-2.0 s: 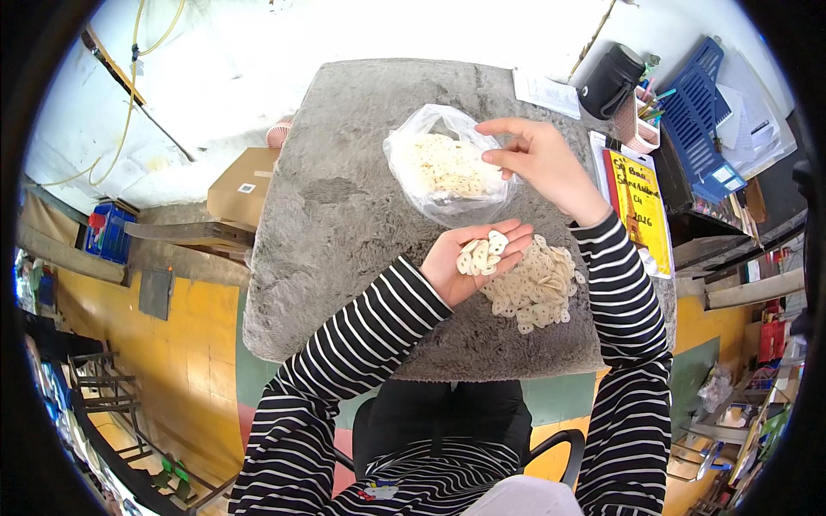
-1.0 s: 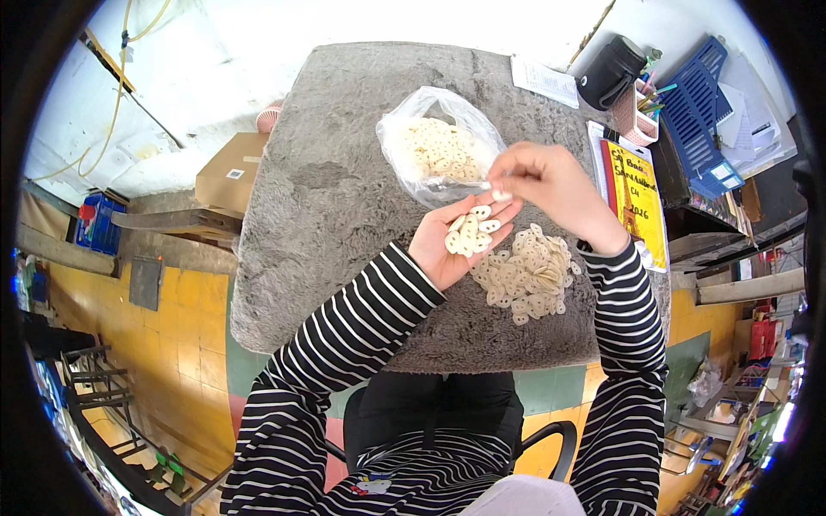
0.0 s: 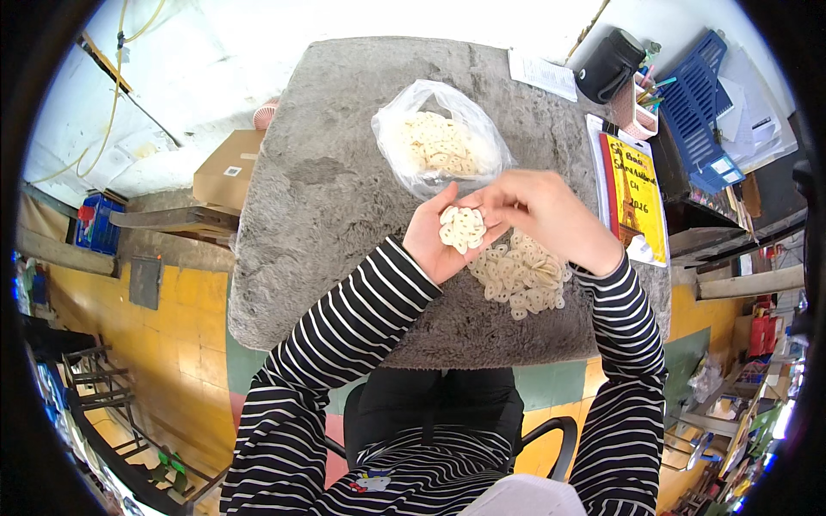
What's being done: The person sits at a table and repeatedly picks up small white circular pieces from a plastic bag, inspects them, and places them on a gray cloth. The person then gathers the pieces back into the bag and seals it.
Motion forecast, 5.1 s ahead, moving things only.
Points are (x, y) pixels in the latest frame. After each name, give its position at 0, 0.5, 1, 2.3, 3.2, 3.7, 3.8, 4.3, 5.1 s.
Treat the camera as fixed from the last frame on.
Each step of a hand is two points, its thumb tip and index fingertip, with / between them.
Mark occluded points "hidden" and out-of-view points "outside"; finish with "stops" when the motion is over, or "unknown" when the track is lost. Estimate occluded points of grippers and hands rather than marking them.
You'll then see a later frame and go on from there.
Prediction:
handful of small white pieces: (462, 228) (458, 232) (465, 231) (467, 239) (484, 265) (476, 255) (475, 256) (472, 245) (465, 239)
left hand: (452, 183)/(499, 189) (451, 185)/(495, 194) (450, 184)/(495, 190) (475, 201)/(513, 202) (495, 227)/(525, 237) (478, 216)/(506, 222) (477, 216)/(504, 222) (470, 198)/(507, 209) (462, 188)/(507, 201)
right hand: (497, 214)/(497, 205) (470, 241)/(459, 222) (488, 196)/(480, 184) (482, 148)/(485, 144) (465, 212)/(450, 202) (459, 201)/(462, 204) (459, 201)/(461, 202) (500, 231)/(495, 225) (504, 197)/(505, 186)

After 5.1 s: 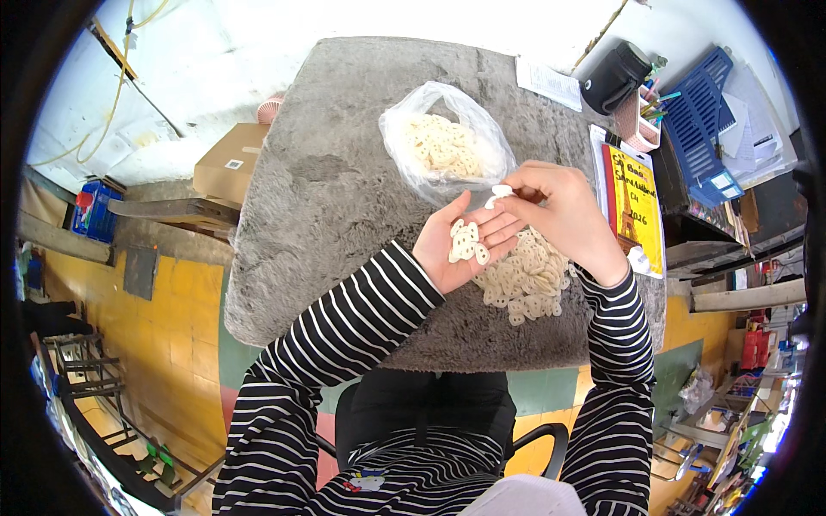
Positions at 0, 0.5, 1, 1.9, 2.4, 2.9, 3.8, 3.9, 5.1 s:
left hand: (465, 192)/(509, 207) (460, 191)/(509, 203) (459, 191)/(512, 206) (465, 192)/(510, 197) (466, 198)/(503, 202) (467, 195)/(509, 195) (449, 184)/(510, 195) (448, 183)/(510, 193) (448, 174)/(505, 189)
right hand: (508, 203)/(509, 192) (504, 157)/(488, 129) (489, 242)/(476, 224) (480, 260)/(464, 228) (482, 238)/(472, 225) (482, 147)/(465, 116) (480, 266)/(468, 244) (480, 266)/(469, 245) (485, 209)/(478, 206)

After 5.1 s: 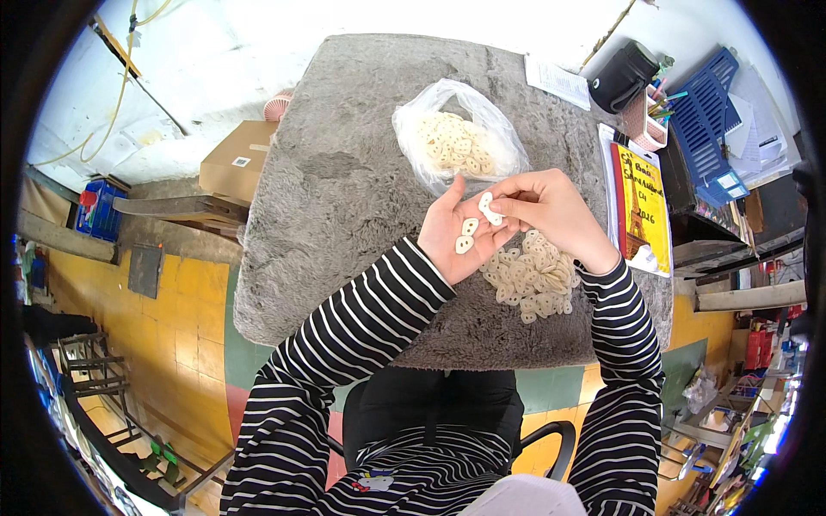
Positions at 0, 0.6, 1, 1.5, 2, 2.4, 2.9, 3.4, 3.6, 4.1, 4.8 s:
handful of small white pieces: hidden hidden hidden hidden hidden hidden hidden (569, 235) (573, 226) (545, 233) (502, 245)
left hand: (460, 172)/(517, 188) (465, 175)/(515, 190) (458, 173)/(508, 186) (459, 172)/(510, 186) (488, 198)/(478, 234) (457, 100)/(439, 120) (515, 200)/(514, 190) (526, 209)/(531, 208) (510, 203)/(521, 218) (487, 217)/(505, 222) (508, 219)/(524, 224)
right hand: (498, 207)/(491, 204) (505, 190)/(500, 183) (488, 183)/(478, 159) (489, 209)/(481, 199) (536, 162)/(530, 141) (544, 253)/(559, 218) (521, 258)/(530, 243) (574, 227)/(571, 223) (576, 220)/(571, 213) (487, 265)/(488, 248) (528, 240)/(529, 222)

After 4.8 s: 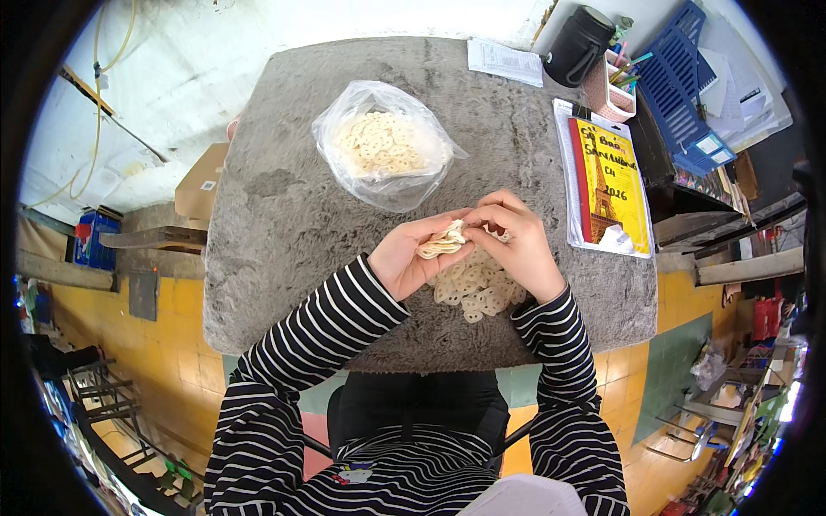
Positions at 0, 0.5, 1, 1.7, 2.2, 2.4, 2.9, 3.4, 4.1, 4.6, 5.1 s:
handful of small white pieces: (443, 241) (452, 252) (452, 244) (449, 252) (452, 258) (454, 253) (451, 242) (449, 229) (447, 246) (452, 241) (448, 235)
left hand: (445, 215)/(467, 217) (465, 229)/(483, 225) (460, 223)/(479, 219) (458, 226)/(478, 230) (467, 233)/(487, 228) (465, 226)/(488, 226) (455, 220)/(480, 208) (453, 206)/(468, 194) (455, 213)/(481, 212) (460, 226)/(482, 204) (447, 210)/(473, 202)
right hand: (470, 234)/(468, 215) (479, 241)/(478, 226) (457, 155)/(447, 139) (476, 240)/(472, 222) (477, 250)/(480, 237) (479, 248)/(480, 235) (487, 236)/(480, 226) (425, 138)/(421, 116) (472, 237)/(469, 222) (473, 184)/(469, 176) (435, 126)/(433, 110)

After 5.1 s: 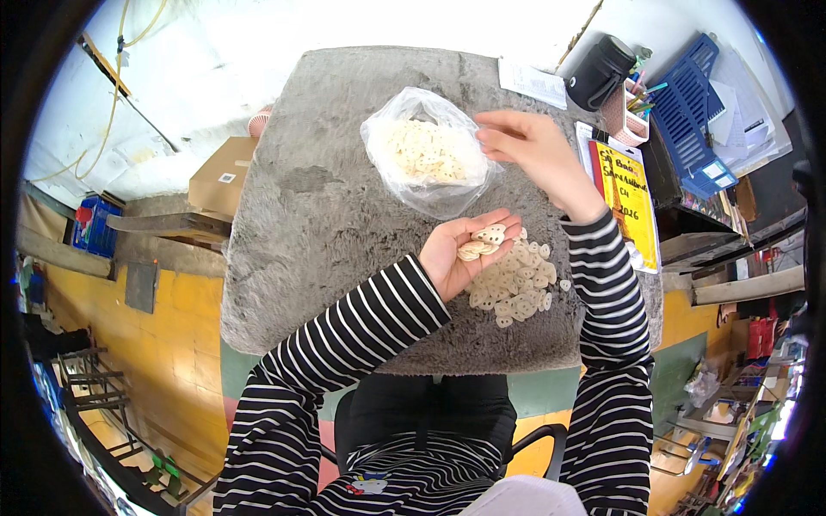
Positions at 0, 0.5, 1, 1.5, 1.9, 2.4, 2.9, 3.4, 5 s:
handful of small white pieces: (481, 244) (482, 247) (473, 242) (473, 247) (475, 243) (467, 245) (464, 234) (465, 236) (464, 249)
left hand: (483, 219)/(505, 214) (474, 204)/(512, 220) (457, 196)/(502, 205) (456, 194)/(506, 210) (451, 192)/(503, 201) (446, 194)/(498, 200) (439, 188)/(493, 195) (439, 189)/(491, 195) (447, 195)/(497, 202)
right hand: (482, 139)/(477, 124) (509, 237)/(505, 224) (467, 156)/(462, 136) (483, 241)/(485, 235) (470, 153)/(464, 132) (485, 240)/(480, 225) (490, 201)/(483, 195) (469, 205)/(467, 194) (472, 227)/(463, 216)

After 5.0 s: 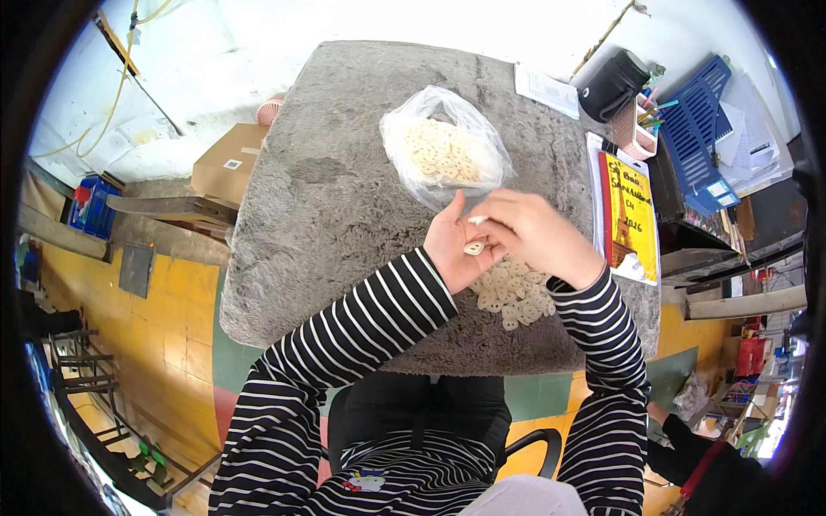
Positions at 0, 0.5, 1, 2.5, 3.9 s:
few small white pieces: hidden (530, 233) (535, 228) (482, 238) hidden
left hand: (460, 192)/(509, 202) (481, 197)/(495, 213) (470, 196)/(504, 210) (461, 185)/(513, 199) (469, 183)/(481, 202)
right hand: (486, 225)/(477, 214) (536, 216)/(533, 195) (536, 227)/(532, 221) (489, 241)/(474, 212) (525, 246)/(519, 235)

